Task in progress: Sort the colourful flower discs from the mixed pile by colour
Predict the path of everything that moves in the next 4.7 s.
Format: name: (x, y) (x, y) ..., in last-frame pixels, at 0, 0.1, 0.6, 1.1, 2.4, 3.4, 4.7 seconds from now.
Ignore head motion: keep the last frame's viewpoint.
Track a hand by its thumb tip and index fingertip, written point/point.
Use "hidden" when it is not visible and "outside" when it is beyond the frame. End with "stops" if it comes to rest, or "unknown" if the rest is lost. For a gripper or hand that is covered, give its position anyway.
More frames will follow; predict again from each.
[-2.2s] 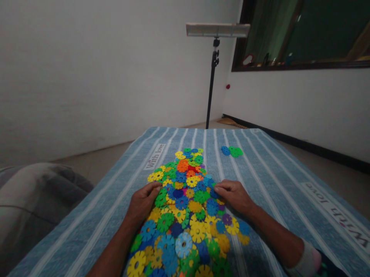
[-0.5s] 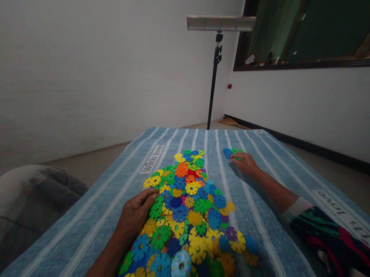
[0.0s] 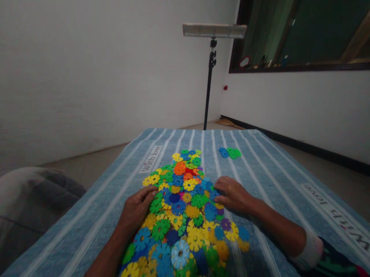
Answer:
blue flower disc: (214, 191) (214, 192) (223, 170) (224, 154) (224, 154) (228, 156) (228, 156)
right hand: (214, 200)/(217, 197) (214, 200)/(215, 197) (224, 167)/(224, 170) (226, 152)/(225, 154) (226, 158)/(224, 154) (236, 217)/(232, 217) (233, 231)/(233, 228)

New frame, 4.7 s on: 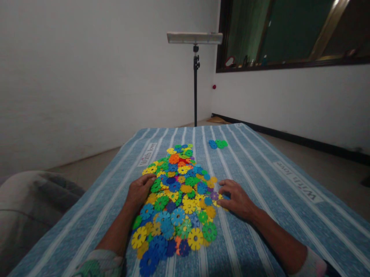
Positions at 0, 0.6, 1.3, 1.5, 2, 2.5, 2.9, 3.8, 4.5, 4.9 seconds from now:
light blue flower disc: (178, 216) (178, 216) (178, 216) (178, 216) (178, 216) (178, 216) (178, 216) (178, 216) (181, 216) (191, 207)
right hand: (218, 201)/(218, 199) (221, 198)/(222, 201) (215, 202)/(214, 201) (211, 205)/(210, 203) (210, 202)/(208, 203) (212, 197)/(211, 204) (210, 202)/(211, 206) (207, 204)/(206, 208) (181, 227)/(182, 224) (182, 214)/(190, 210)

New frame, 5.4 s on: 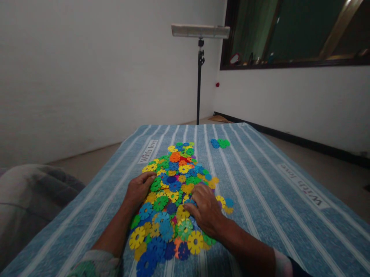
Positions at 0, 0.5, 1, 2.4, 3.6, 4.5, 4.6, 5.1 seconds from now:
light blue flower disc: (190, 203) (207, 165) (215, 145) stops
right hand: (185, 204)/(191, 207) (208, 173)/(207, 179) (216, 142)/(216, 146) (205, 191)/(202, 187) (191, 208)/(185, 206) (200, 199)/(199, 204) (200, 199)/(198, 204) (198, 205)/(195, 206)

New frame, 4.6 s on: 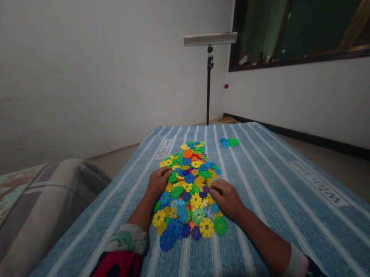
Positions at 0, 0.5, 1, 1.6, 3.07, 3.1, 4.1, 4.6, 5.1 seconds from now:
right hand: (211, 189)/(209, 193) (209, 194)/(207, 195) (207, 199)/(204, 196) (205, 202)/(201, 199) (206, 199)/(204, 203) (206, 199)/(204, 203) (213, 192)/(213, 196) (212, 191)/(211, 195) (201, 207)/(201, 198)

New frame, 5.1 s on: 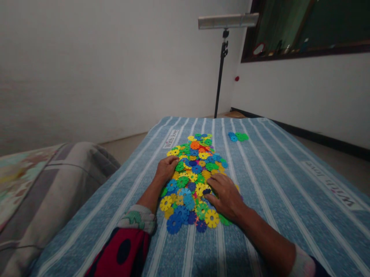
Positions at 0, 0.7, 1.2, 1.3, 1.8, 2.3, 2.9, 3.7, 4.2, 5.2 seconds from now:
right hand: (206, 196)/(206, 187) (217, 182)/(218, 188) (216, 183)/(217, 188) (216, 183)/(217, 188) (213, 184)/(213, 184) (211, 186)/(212, 186) (222, 175)/(222, 180) (235, 170)/(232, 173) (239, 190)/(233, 193) (238, 186)/(234, 185)

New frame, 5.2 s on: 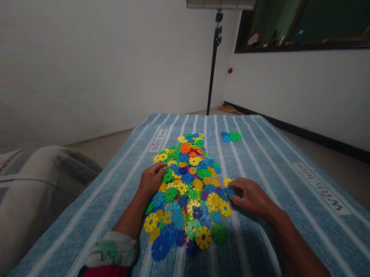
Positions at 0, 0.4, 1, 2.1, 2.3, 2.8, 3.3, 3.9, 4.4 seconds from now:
blue flower disc: (229, 192) (220, 170) (218, 171) (219, 173) (219, 173) (219, 172) (219, 173) (223, 172) (222, 174)
right hand: (233, 196)/(228, 194) (219, 173)/(218, 172) (217, 172)/(218, 172) (223, 177)/(223, 176) (223, 177)/(223, 175) (219, 176)/(221, 176) (219, 177)/(218, 175) (226, 176)/(219, 172) (227, 177)/(219, 176)

